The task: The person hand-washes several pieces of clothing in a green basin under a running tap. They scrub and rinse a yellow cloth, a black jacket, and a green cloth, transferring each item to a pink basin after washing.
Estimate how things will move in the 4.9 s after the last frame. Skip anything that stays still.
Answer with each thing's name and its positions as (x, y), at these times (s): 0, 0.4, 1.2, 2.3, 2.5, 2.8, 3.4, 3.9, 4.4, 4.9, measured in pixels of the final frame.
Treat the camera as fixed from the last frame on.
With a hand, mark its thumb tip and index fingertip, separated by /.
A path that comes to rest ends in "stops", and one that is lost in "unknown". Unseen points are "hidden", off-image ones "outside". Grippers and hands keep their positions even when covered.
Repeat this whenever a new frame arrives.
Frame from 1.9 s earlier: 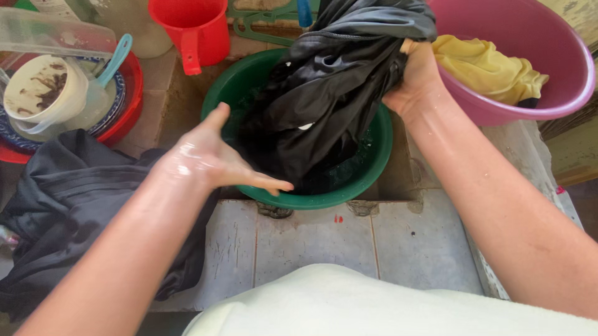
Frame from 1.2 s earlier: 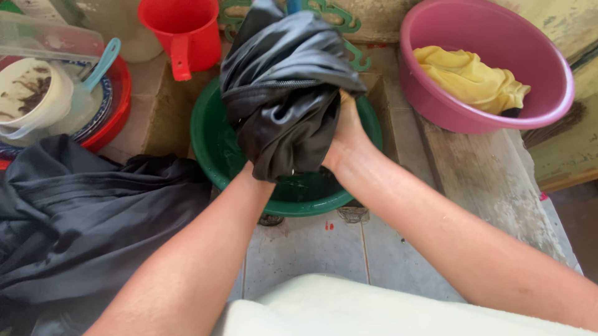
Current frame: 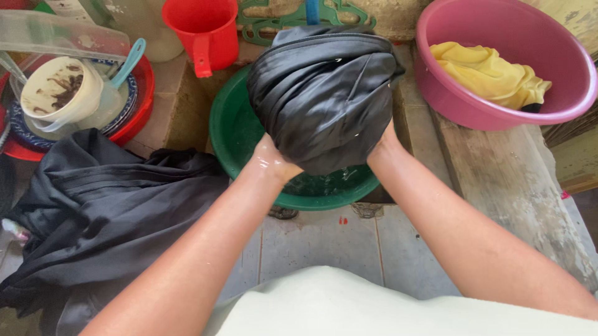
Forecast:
black zippered jacket: (322, 96) (333, 77) (333, 117) (334, 109) (339, 109) (349, 112) (321, 113) (331, 88) (334, 117) (339, 85)
left hand: (295, 99)/(326, 93) (267, 71)/(318, 102) (307, 89)/(311, 96) (306, 87)/(320, 84) (320, 92)/(325, 73) (326, 114)/(328, 75) (248, 72)/(286, 109) (309, 56)/(308, 46) (321, 92)/(320, 74) (312, 90)/(321, 104)
right hand: (371, 71)/(340, 65) (382, 22)/(329, 20) (340, 99)/(312, 109) (339, 96)/(316, 92) (336, 100)/(311, 98) (339, 102)/(318, 106) (353, 82)/(327, 88) (337, 67)/(319, 83) (338, 100)/(318, 116) (422, 36)/(393, 73)

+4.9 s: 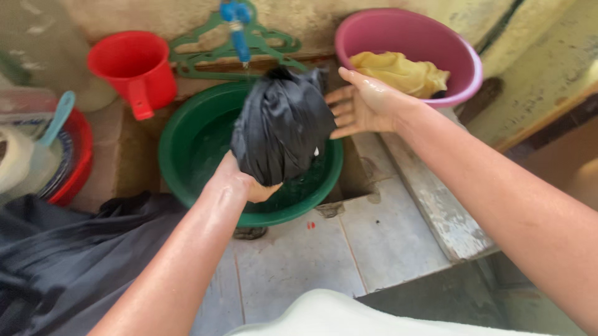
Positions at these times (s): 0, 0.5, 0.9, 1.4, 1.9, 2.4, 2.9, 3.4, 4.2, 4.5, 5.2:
black zippered jacket: (282, 126) (369, 64) (396, 51) (387, 71) (388, 99) (390, 85) stops
dark satin garment with white label: (70, 261) (70, 261) (70, 261) (70, 261) (70, 261) (70, 261) (70, 261) (70, 261) (223, 159) (257, 179) (264, 182)
yellow cloth: (402, 74) (424, 86) (429, 96) (389, 141) (399, 149) (406, 145) (417, 129) stops
left hand: (258, 135)/(270, 146) (338, 70)/(339, 95) (363, 45)/(363, 63) (357, 51)/(355, 72) (354, 91)/(339, 110) (385, 110)/(359, 112) (294, 149)/(293, 134) outside/(6, 265) (127, 129)/(159, 134) (211, 166)/(199, 143) (250, 199)/(238, 173)
right hand: (342, 74)/(328, 107) (383, 108)/(379, 81) (381, 119)/(382, 91) (408, 150)/(380, 118) (415, 146)/(408, 151) (413, 136)/(409, 122) (311, 137)/(309, 133) outside/(38, 246) (231, 145)/(208, 130) (282, 159)/(281, 118) (268, 200)/(274, 176)

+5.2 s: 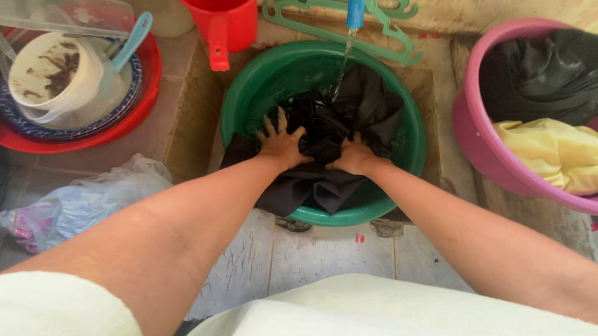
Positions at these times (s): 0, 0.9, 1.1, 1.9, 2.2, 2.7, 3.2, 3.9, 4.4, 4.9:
dark satin garment with white label: (322, 140) (316, 131) (322, 135) (319, 147) (316, 157) (324, 157) (332, 142) (322, 134) (320, 143) (324, 145)
left hand: (311, 164)/(305, 129) (290, 124)/(286, 103) (306, 116)/(295, 104) (309, 135)/(310, 103) (318, 140)/(302, 111) (316, 131)/(298, 115) (306, 118)/(309, 97) (318, 159)/(299, 103) (309, 164)/(294, 135) (316, 143)/(314, 141)
right hand: (328, 169)/(340, 141) (344, 138)/(346, 115) (358, 131)/(352, 110) (336, 155)/(336, 94) (331, 157)/(334, 107) (341, 145)/(338, 122) (378, 60)/outside (334, 175)/(346, 112) (346, 159)/(340, 139) (348, 156)/(352, 120)

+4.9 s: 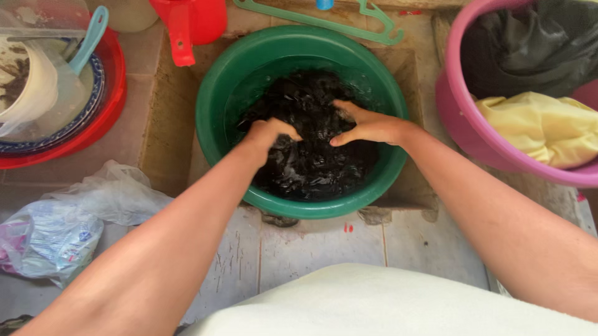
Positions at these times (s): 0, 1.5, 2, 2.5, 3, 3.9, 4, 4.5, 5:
dark satin garment with white label: (308, 133) (307, 118) (305, 112) (298, 122) (290, 62) (304, 114) (304, 123) (301, 113) (309, 123)
left hand: (295, 135)/(293, 132) (309, 157)/(282, 93) (293, 148)/(280, 120) (278, 120)/(279, 125) (252, 47)/(289, 33) (290, 91)/(274, 53) (316, 118)/(290, 81) (299, 133)/(280, 92) (283, 149)/(284, 114)
right hand: (330, 147)/(333, 106) (322, 162)/(337, 96) (321, 148)/(333, 124) (339, 167)/(337, 99) (299, 111)/(297, 100) (349, 110)/(364, 71) (333, 121)/(345, 89) (335, 157)/(331, 138) (357, 125)/(356, 117)

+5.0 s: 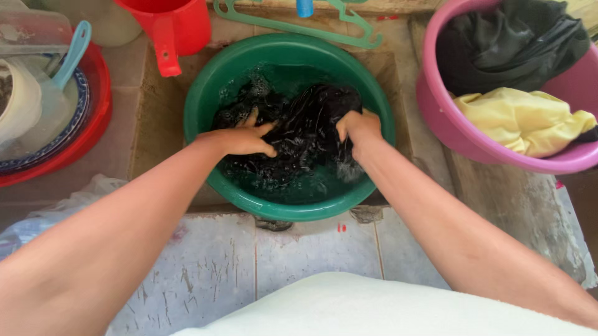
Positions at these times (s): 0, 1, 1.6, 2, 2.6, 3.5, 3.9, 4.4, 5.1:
dark satin garment with white label: (297, 131) (298, 66) (329, 94) (325, 72) (321, 85) (320, 110) (345, 70) (328, 73) (331, 116)
left hand: (272, 156)/(273, 123) (276, 60)/(313, 58) (291, 69)/(339, 74) (254, 46)/(329, 68) (297, 25)/(288, 38) (314, 72)/(291, 69) (288, 52)/(241, 67) (324, 51)/(308, 29) (334, 115)/(328, 87)
right hand: (343, 131)/(342, 123) outside (387, 43)/(340, 54) (374, 14)/(327, 33) (383, 37)/(345, 51) (355, 82)/(327, 89) (402, 41)/(355, 42) (353, 48)/(332, 53) (317, 89)/(305, 112)

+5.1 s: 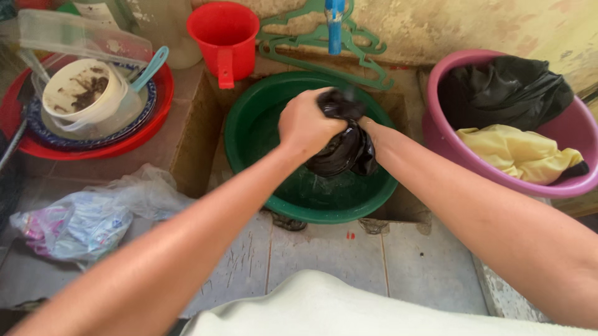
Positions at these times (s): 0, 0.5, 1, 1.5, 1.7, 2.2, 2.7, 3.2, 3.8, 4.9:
dark satin garment with white label: (341, 135) (337, 128) (473, 99) (518, 114) (513, 116) (485, 124) (524, 110) stops
light green plastic hanger: hidden hidden hidden hidden hidden hidden hidden outside (37, 40) (347, 49)
left hand: (345, 122)/(341, 103) (296, 117)/(289, 133) (434, 64)/(393, 86) (511, 91)/(452, 78) (533, 92)/(521, 47) (497, 119)/(465, 96) (311, 136)/(306, 123) outside outside (320, 78)/(315, 83)
right hand: (330, 113)/(320, 132) (376, 88)/(346, 104) (543, 74)/(501, 70) (567, 102)/(593, 118) (575, 101)/outside (511, 106)/(516, 109) (344, 90)/(334, 79) outside (110, 12)/(106, 14) (386, 70)/(380, 74)

